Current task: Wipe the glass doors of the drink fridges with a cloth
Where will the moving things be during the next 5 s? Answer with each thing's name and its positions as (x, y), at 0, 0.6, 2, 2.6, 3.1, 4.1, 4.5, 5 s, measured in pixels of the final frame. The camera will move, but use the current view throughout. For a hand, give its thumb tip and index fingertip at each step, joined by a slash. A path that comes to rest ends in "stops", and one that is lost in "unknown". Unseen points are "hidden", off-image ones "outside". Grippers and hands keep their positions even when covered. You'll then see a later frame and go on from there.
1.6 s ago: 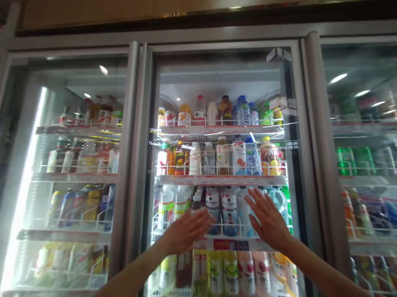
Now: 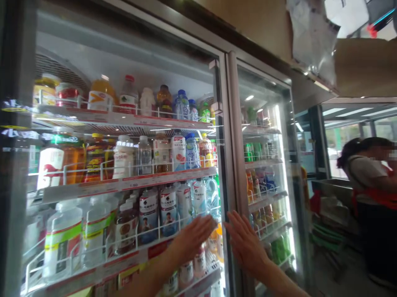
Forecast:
small beige cloth: (179, 237) (220, 234) (212, 156) (114, 125) (129, 120) (203, 98) (162, 82) (98, 78)
left hand: (205, 230)/(217, 215) (208, 245)/(222, 230) (212, 174)/(218, 164) (133, 137)/(124, 120) (120, 137)/(121, 120) (212, 116)/(213, 107) (179, 101)/(175, 89) (121, 103)/(115, 87)
right hand: (235, 233)/(224, 218) (236, 235)/(227, 219) (227, 195)/(225, 181) (211, 170)/(215, 156) (191, 160)/(191, 143) (236, 144)/(240, 128) (227, 140)/(228, 125) (195, 138)/(192, 127)

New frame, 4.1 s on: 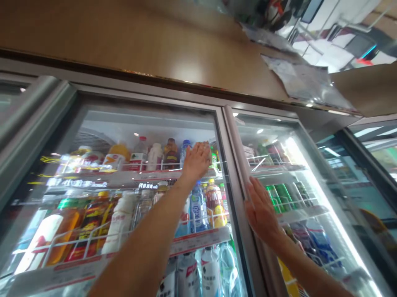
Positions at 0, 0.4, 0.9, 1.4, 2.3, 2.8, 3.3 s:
small beige cloth: (205, 148) (163, 143) (109, 151) (160, 174) (212, 176) (183, 157) (103, 156)
left hand: (216, 165)/(216, 155) (179, 157)/(177, 146) (123, 168)/(123, 154) (152, 188)/(160, 175) (213, 194)/(216, 181) (200, 174)/(196, 162) (126, 166)/(119, 154)
right hand: (249, 200)/(248, 181) (236, 194)/(233, 176) (197, 194)/(194, 180) (193, 201)/(189, 187) (246, 217)/(239, 195) (251, 221)/(245, 201) (235, 220)/(230, 199)

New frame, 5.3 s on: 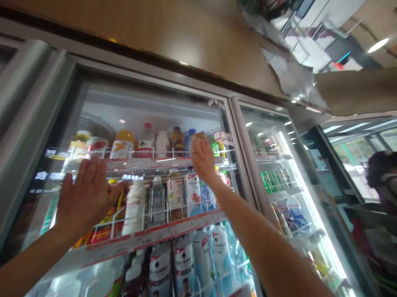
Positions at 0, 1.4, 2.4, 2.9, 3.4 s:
small beige cloth: hidden (153, 171) (80, 254) (134, 239) outside
left hand: (122, 178)/(103, 157) (110, 238)/(106, 207) outside outside unknown

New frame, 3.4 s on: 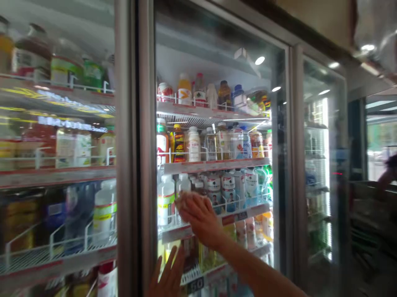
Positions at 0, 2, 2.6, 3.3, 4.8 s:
small beige cloth: (182, 200) (254, 160) (267, 143) (215, 134) (266, 119)
right hand: (191, 220)/(180, 210) (261, 175)/(259, 163) (255, 166)/(257, 154) (213, 165)/(206, 152) (261, 137)/(259, 126)

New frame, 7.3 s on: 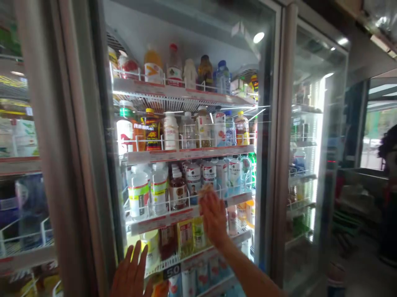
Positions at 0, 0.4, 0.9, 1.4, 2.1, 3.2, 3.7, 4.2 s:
small beige cloth: (205, 192) (267, 190) (234, 221) (175, 262) (143, 293) (243, 209) (242, 190) (257, 174)
left hand: (149, 273)/(148, 250) (160, 267)/(151, 244) (165, 264)/(154, 242) outside/(153, 279) outside unknown
right hand: (208, 218)/(201, 206) (252, 211)/(255, 198) (243, 237)/(240, 222) (182, 280)/(168, 267) outside/(138, 293) (233, 227)/(234, 212) (245, 203)/(247, 191) (247, 195)/(251, 182)

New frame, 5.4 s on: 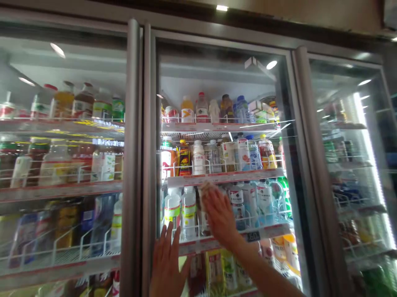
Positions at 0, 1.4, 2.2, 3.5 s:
small beige cloth: (206, 190) (279, 131) (210, 103) (254, 104)
left hand: (185, 249)/(179, 229) (202, 176)/(189, 160) (179, 167)/(179, 149) (190, 131)/(178, 118)
right hand: (206, 217)/(198, 203) (268, 149)/(265, 137) (209, 122)/(205, 113) (261, 117)/(256, 109)

